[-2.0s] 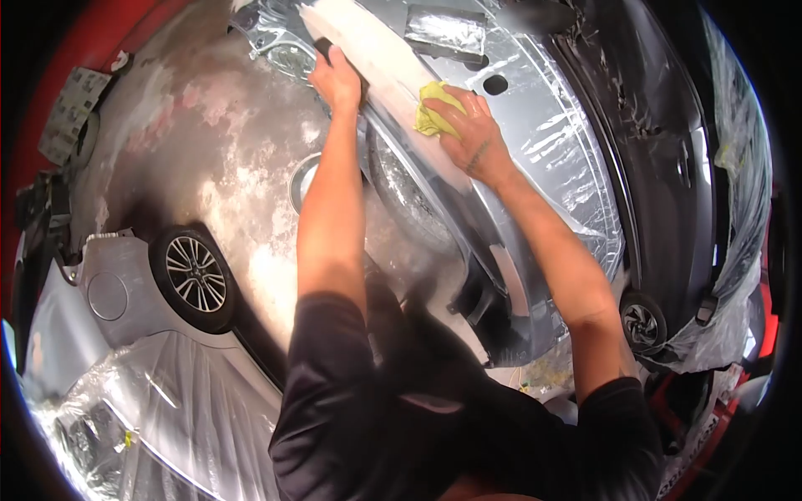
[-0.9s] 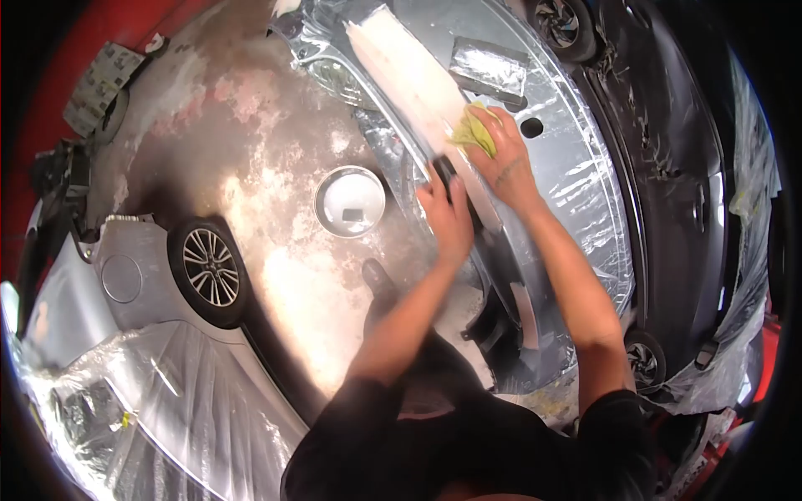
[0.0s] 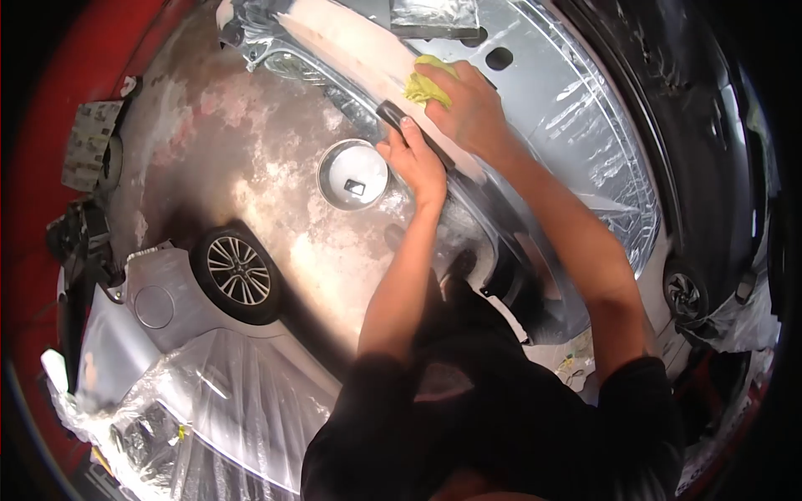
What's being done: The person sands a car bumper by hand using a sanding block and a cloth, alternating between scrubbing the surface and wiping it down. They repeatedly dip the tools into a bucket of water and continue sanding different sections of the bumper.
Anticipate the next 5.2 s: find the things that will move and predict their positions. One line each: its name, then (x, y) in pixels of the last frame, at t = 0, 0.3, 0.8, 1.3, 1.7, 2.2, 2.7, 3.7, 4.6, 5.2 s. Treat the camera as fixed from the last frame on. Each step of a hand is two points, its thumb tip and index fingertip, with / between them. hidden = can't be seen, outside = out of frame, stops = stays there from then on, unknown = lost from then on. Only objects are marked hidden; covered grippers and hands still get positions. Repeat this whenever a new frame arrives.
sanding block with brown sandpaper: (399, 121) (340, 72) (378, 106) (403, 125) (384, 107) (398, 120) (387, 113) hidden hidden (404, 125)
left hand: (407, 118)/(389, 105) (348, 65)/(347, 68) (388, 103)/(359, 95) (400, 106)/(370, 97) (396, 107)/(364, 99) (400, 109)/(368, 101) (399, 110)/(368, 100) (336, 60)/(318, 61) (361, 77)/(329, 72) (423, 129)/(385, 118)
right hand: (432, 99)/(422, 66) (430, 95)/(417, 62) (432, 97)/(414, 65) (429, 97)/(412, 65) (428, 102)/(408, 71) stops

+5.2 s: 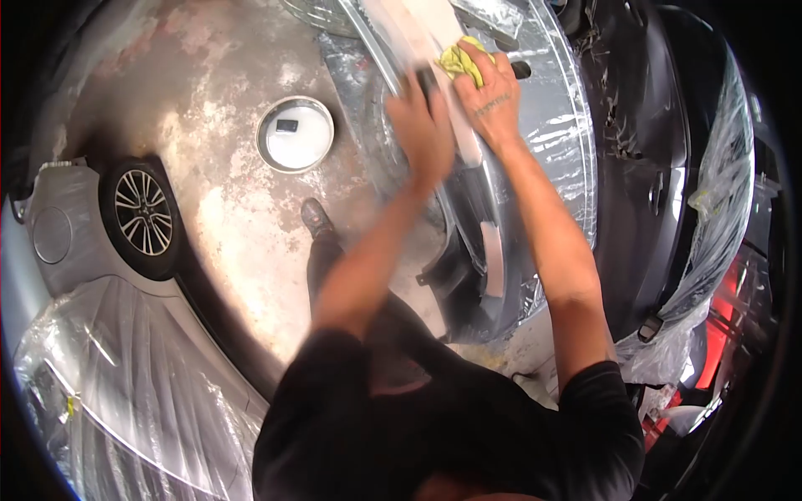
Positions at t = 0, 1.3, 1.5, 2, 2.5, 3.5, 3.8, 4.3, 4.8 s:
sanding block with brown sandpaper: (426, 85) (394, 31) (399, 40) outside outside (411, 55) outside (399, 35) (426, 91)
left hand: (444, 96)/(408, 72) (408, 37)/(375, 22) (415, 43)/(378, 26) (380, 2)/outside outside (429, 57)/(397, 36) outside (414, 39)/(381, 23) (436, 81)/(404, 56)

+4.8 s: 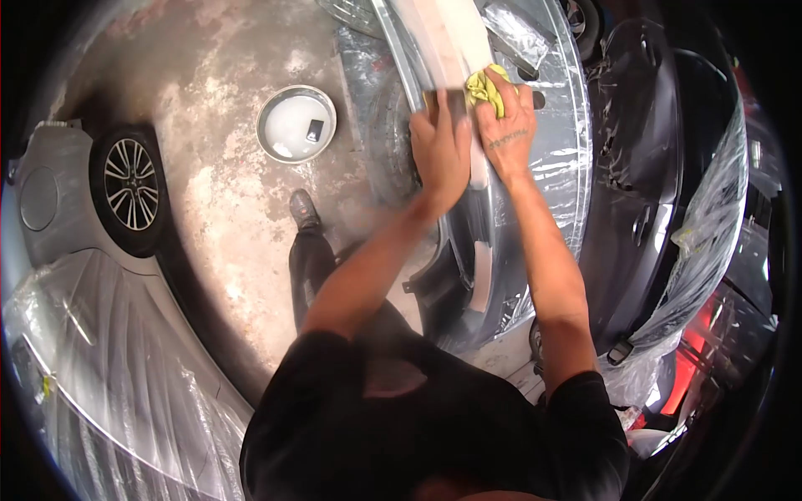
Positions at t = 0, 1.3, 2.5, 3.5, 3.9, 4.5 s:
sanding block with brown sandpaper: (446, 110) (445, 116) (417, 21) (442, 123) (432, 58) (450, 130)
left hand: (458, 101)/(431, 72) (467, 124)/(440, 89) (433, 25)/(402, 4) (461, 133)/(430, 101) (449, 64)/(416, 38) (468, 138)/(442, 103)

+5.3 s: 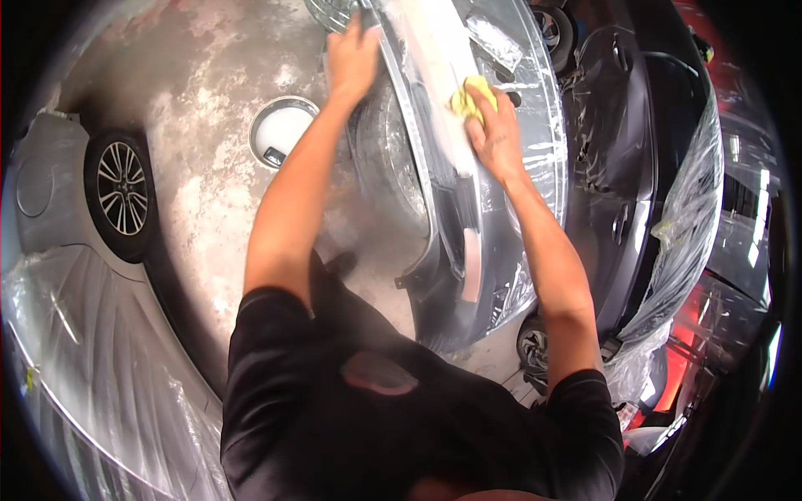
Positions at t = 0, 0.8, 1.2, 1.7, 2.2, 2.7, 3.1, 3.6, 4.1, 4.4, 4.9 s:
yellow cloth: (472, 99) outside (404, 11) (453, 191) (462, 246) (498, 179) (495, 177) (492, 141) outside outside outside
sanding block with brown sandpaper: (365, 24) (214, 364) (196, 324) (189, 306) (194, 318) hidden hidden hidden hidden hidden outside
left hand: (376, 29)/(352, 15) (202, 338)/(198, 343) (184, 297)/(179, 302) (187, 290)/(185, 293) (192, 301)/(187, 302) (163, 311)/(160, 308) (140, 310)/(145, 311) (86, 228)/(92, 231) (81, 137)/(83, 149) (116, 39)/(116, 50) outside
right hand: (473, 116)/(469, 85) outside (379, 34)/(373, 28) (434, 210)/(427, 191) (453, 267)/(441, 255) (481, 194)/(501, 168) (474, 187)/(505, 167) (474, 140)/(506, 130) outside outside outside

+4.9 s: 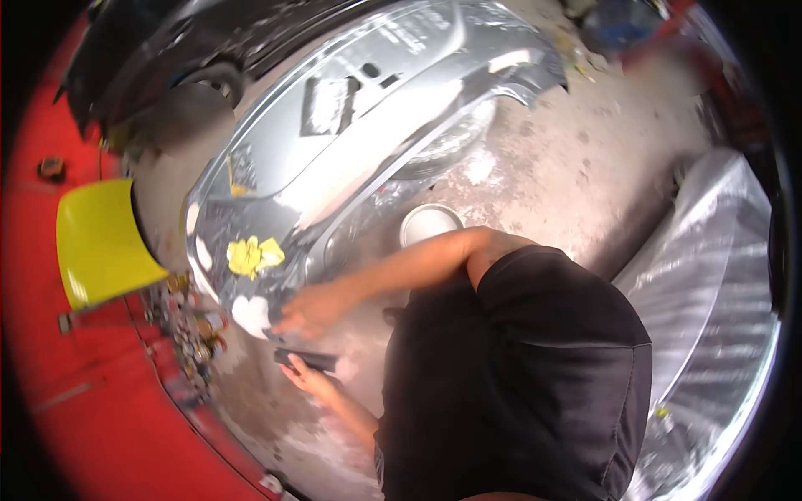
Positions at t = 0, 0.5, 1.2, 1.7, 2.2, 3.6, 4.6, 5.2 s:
yellow cloth: (253, 257) (253, 257) (253, 257) (256, 252) (257, 239) (241, 235) (245, 233) (248, 230)
sanding block with brown sandpaper: (307, 359) (270, 301) (286, 313) (377, 232) (422, 172) (389, 110) (374, 123) (365, 111)
left hand: (289, 351)/(281, 355) (250, 312)/(229, 309) (271, 323)/(239, 284) (263, 252)/(226, 248) (255, 240)/(238, 232) (257, 224)/(234, 224) (261, 227)/(241, 224) (262, 224)/(243, 223)
right hand: (308, 335)/(272, 326) (294, 301)/(266, 276) (288, 326)/(285, 292) (381, 260)/(367, 219) (424, 192)/(413, 163) (405, 116)/(378, 114) (387, 133)/(362, 130) (373, 125)/(354, 120)

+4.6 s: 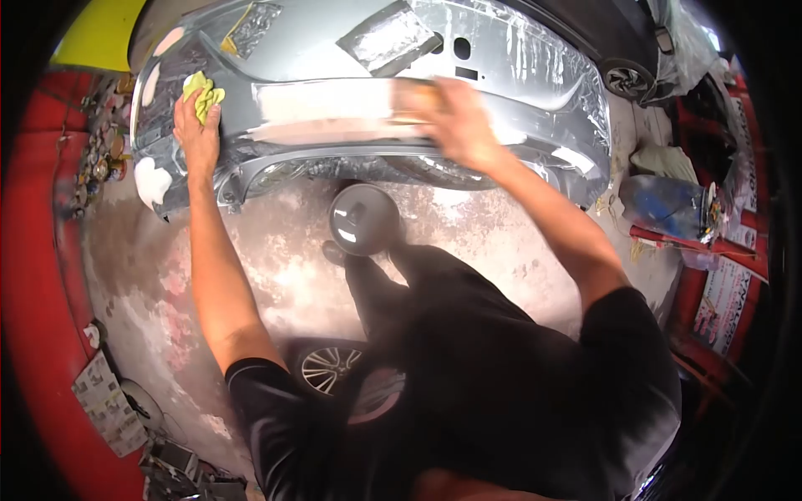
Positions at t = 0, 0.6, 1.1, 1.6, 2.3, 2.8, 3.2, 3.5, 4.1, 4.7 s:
yellow cloth: (202, 95) (203, 95) (201, 94) (200, 95) (296, 66) (479, 85) (460, 79) (380, 65) (243, 72) (267, 66)
sanding block with brown sandpaper: (420, 101) (427, 83) (341, 80) (400, 80) (526, 98) (524, 104) (523, 106) (523, 107) (511, 97) (457, 69)
left hand: (217, 104)/(201, 87) (221, 102)/(203, 86) (219, 102)/(200, 86) (218, 102)/(202, 87) (315, 83)/(295, 65) (492, 113)/(494, 86) (463, 107)/(467, 82) (384, 87)/(383, 64) (264, 81)/(238, 69) (298, 77)/(284, 69)
right hand: (422, 122)/(402, 97) (419, 104)/(406, 80) (346, 101)/(323, 75) (396, 89)/(378, 71) (526, 116)/(525, 90) (521, 122)/(522, 94) (521, 119)/(520, 95) (523, 121)/(521, 95) (517, 117)/(510, 89) (481, 79)/(454, 69)

